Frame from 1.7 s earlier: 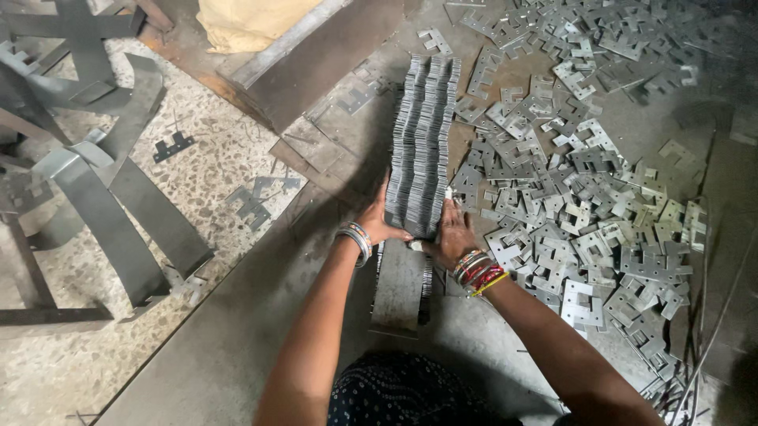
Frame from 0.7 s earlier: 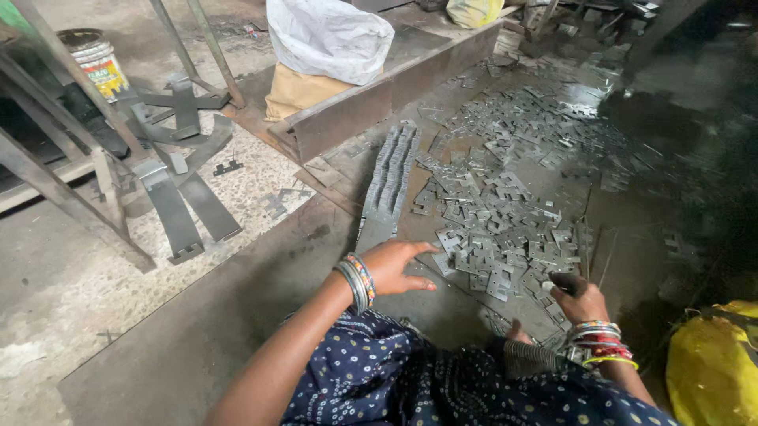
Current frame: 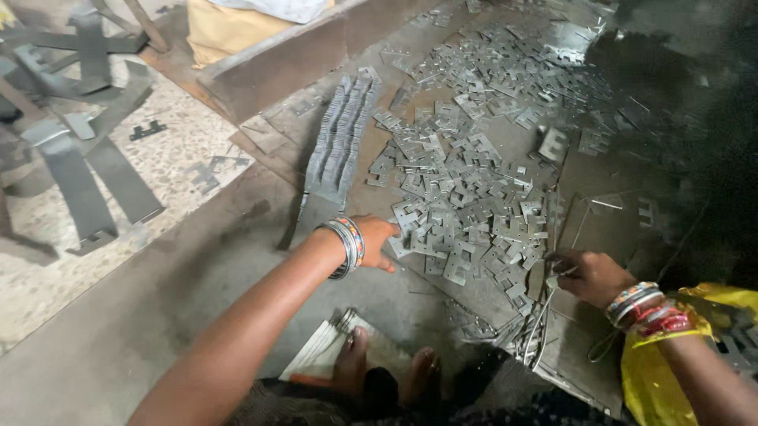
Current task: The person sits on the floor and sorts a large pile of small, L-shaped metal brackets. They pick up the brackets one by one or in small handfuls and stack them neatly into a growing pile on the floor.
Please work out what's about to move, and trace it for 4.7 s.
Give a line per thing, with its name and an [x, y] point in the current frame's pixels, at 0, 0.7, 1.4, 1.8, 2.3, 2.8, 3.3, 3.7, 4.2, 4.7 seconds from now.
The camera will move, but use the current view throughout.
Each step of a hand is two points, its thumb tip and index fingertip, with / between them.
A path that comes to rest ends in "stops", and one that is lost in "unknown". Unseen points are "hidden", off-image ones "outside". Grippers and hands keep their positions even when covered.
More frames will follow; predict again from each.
small stack of notched metal plates: hidden [445, 246] [440, 240] [440, 240] [425, 255] [419, 245] [414, 257] [414, 242] [401, 246] [399, 241]
left hand: [390, 269]/[396, 230] [435, 257]/[441, 253] [434, 211]/[426, 222] [424, 229]/[424, 235] [423, 235]/[424, 236] [426, 246]/[419, 238] [405, 224]/[430, 240] [392, 220]/[417, 234] [380, 216]/[409, 227] [377, 213]/[406, 223]
right hand: [560, 280]/[551, 254] [505, 231]/[493, 219] [466, 252]/[461, 242] [455, 249]/[455, 242] [453, 247]/[455, 230] [488, 274]/[497, 268] [451, 236]/[468, 230] [452, 240]/[454, 232] [451, 235]/[453, 225] [445, 232]/[455, 221]

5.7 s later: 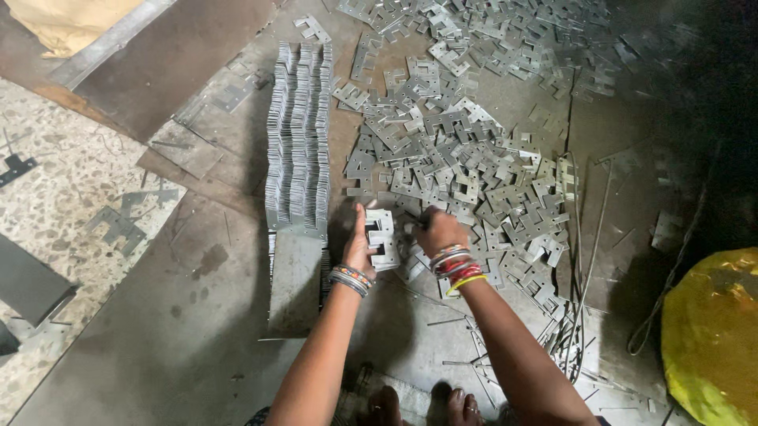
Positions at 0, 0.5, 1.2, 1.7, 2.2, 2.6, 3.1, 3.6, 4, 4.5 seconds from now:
small stack of notched metal plates: [380, 239] [379, 242] [392, 249] [401, 261] [407, 262] [412, 263] [417, 269] [412, 267] [405, 256] [406, 254]
notched metal plate: hidden hidden hidden [453, 278] [453, 278] [453, 274] [468, 276] [439, 257] hidden hidden
left hand: [355, 207]/[383, 215] [350, 213]/[373, 206] [352, 219]/[393, 217] [377, 218]/[412, 235] [381, 222]/[414, 235] [391, 226]/[418, 242] [417, 239]/[423, 249] [402, 226]/[418, 239] [372, 220]/[412, 233] [370, 220]/[411, 232]
right hand: [413, 231]/[423, 221] [410, 237]/[426, 223] [436, 251]/[445, 239] [461, 231]/[451, 209] [483, 267]/[467, 244] [484, 271]/[466, 250] [471, 276]/[467, 252] [466, 258]/[465, 239] [464, 236]/[473, 230] [452, 221]/[467, 215]

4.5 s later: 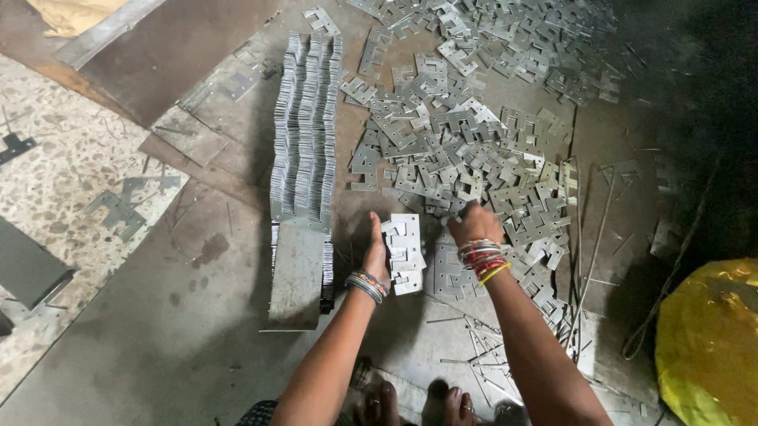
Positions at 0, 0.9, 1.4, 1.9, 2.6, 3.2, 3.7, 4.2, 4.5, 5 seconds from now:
small stack of notched metal plates: [404, 252] [412, 265] [419, 253] [400, 251] [396, 242] [404, 248] [423, 258] stops
left hand: [370, 217]/[410, 230] [404, 222]/[406, 228] [401, 214]/[427, 231] [370, 206]/[407, 224] [371, 194]/[400, 210] [393, 205]/[409, 219] [410, 212]/[434, 234] [411, 227]/[422, 236] [418, 230]/[424, 237] [421, 232]/[421, 237]
right hand: [451, 221]/[466, 216] [454, 244]/[457, 233] unknown

